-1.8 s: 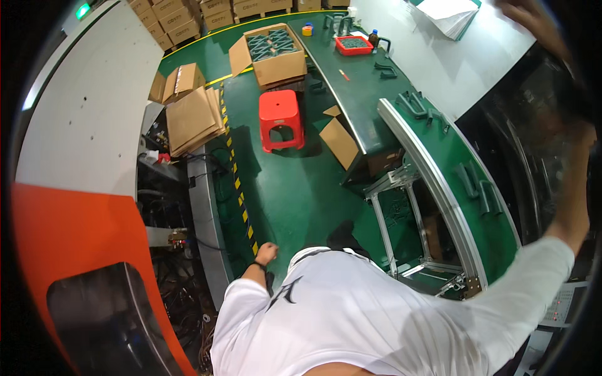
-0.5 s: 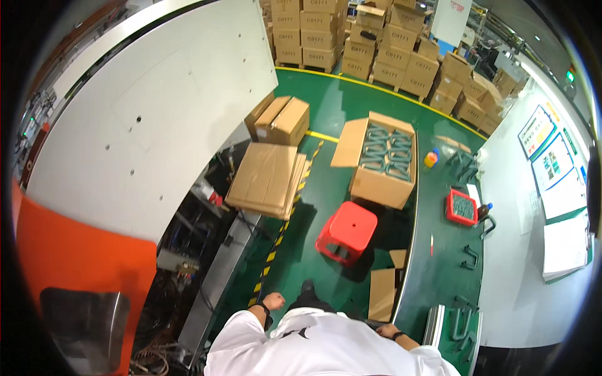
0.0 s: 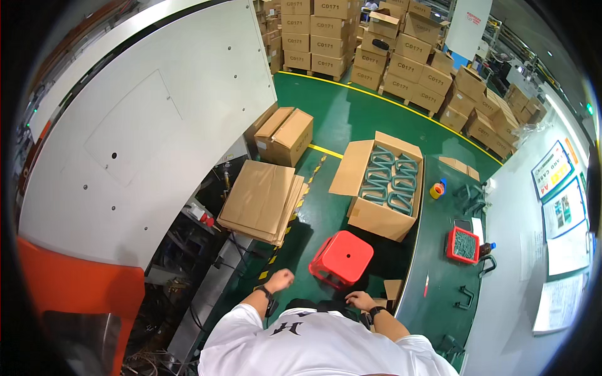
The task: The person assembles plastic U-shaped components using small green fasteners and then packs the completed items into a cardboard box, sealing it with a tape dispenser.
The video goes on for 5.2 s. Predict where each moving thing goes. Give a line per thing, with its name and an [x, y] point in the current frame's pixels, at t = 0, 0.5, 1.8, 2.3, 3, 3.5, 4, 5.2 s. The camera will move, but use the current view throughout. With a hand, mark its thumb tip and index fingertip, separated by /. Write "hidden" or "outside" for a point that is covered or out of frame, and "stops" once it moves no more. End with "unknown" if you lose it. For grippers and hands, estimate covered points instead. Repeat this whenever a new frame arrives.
flat cardboard sheet marked 2#: [258, 197] [258, 197] [263, 197] [348, 167] [398, 210] [411, 172] [397, 169] [391, 200]
left hand: [291, 276]/[293, 279] [277, 245]/[274, 242] [287, 231]/[282, 221] [321, 196]/[330, 189] [361, 177]/[363, 178] [377, 142]/[377, 145] [372, 138]/[377, 138] [358, 165]/[360, 168]
right hand: [350, 299]/[346, 298] [377, 300]/[371, 301] [346, 277]/[341, 277] [360, 266]/[355, 267] [421, 245]/[416, 236] [417, 204]/[419, 211] [425, 198]/[423, 201] [382, 221]/[375, 217]

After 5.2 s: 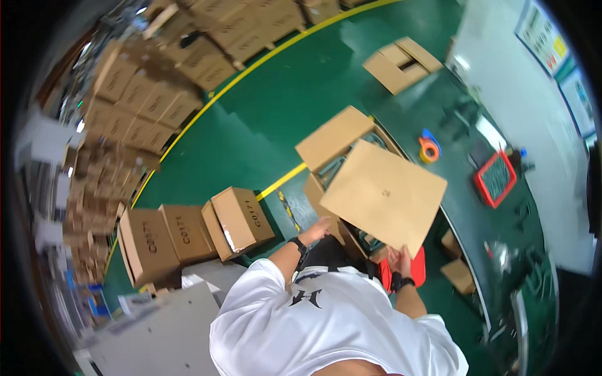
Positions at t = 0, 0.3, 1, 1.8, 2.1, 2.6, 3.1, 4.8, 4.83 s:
flat cardboard sheet marked 2#: [385, 195] [381, 205] [380, 208] [368, 207] stops
cardboard box of green U-shaped parts: [346, 169] [346, 169] [346, 169] [346, 169] [346, 169] [368, 198] [365, 206] [362, 201] [362, 202]
left hand: [329, 224]/[331, 218] [333, 209]/[334, 205] [363, 175]/[370, 162] [362, 173]/[369, 159] [329, 156]/[329, 142] [313, 168]/[317, 170] [338, 203]/[346, 195] [317, 181]/[296, 176] [318, 181]/[297, 176]
right hand: [405, 246]/[395, 243] [388, 254]/[372, 256] [387, 230]/[404, 217] [382, 217]/[395, 206] [381, 217]/[394, 206] [381, 214]/[394, 202] [399, 263]/[395, 263] [386, 246]/[383, 237] [386, 247]/[384, 238]

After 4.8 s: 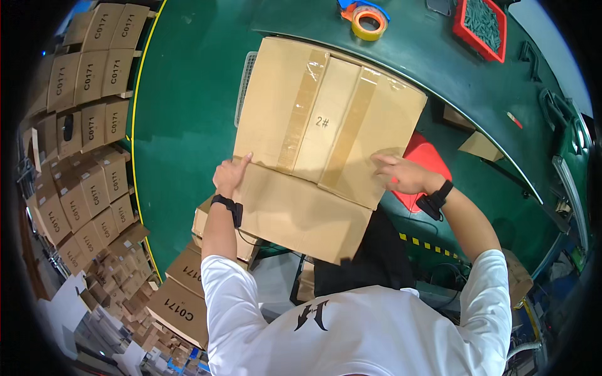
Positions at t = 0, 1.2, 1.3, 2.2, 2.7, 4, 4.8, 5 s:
cardboard box of green U-shaped parts: [322, 136] [331, 123] [331, 124] [328, 148] [329, 134] [324, 120] [312, 123] [308, 122]
left hand: [251, 154]/[228, 163] [254, 121]/[242, 116] [250, 123]/[240, 118] [247, 166]/[239, 158] [254, 123]/[250, 119] [299, 121]/[290, 96] [310, 130]/[301, 103] [306, 129]/[299, 104]
right hand: [387, 186]/[377, 174] [411, 137]/[420, 123] [418, 125]/[423, 114] [429, 164]/[429, 148] [406, 160]/[435, 136] [404, 130]/[408, 141] [397, 34]/[404, 13] [384, 24]/[393, 13]

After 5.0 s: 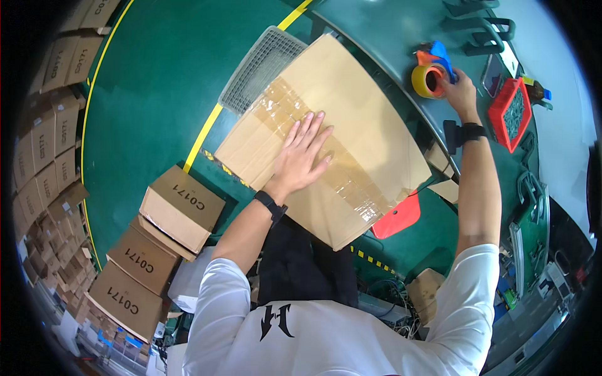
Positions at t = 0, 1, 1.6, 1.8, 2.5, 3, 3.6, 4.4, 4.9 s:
cardboard box of green U-shaped parts: [325, 143] [305, 142] [301, 139] [309, 141] [313, 136] stops
blue and orange tape dispenser: [433, 72] [326, 129] [320, 132] [327, 115] [305, 133] [298, 133] [295, 133] [300, 126] [299, 129]
left hand: [326, 155]/[328, 125] [287, 140]/[314, 125] [312, 144]/[316, 121] [334, 158]/[330, 133] [244, 134]/[245, 126] [276, 115]/[281, 118] [272, 109]/[268, 113] [275, 87]/[263, 89] [248, 90]/[259, 89]
right hand: [440, 78]/[451, 70] [349, 144]/[338, 128] [350, 139]/[336, 129] [343, 112]/[349, 91] [304, 145]/[320, 113] [302, 146]/[318, 114] [300, 146]/[315, 117] [301, 128]/[320, 115] [301, 129]/[319, 116]

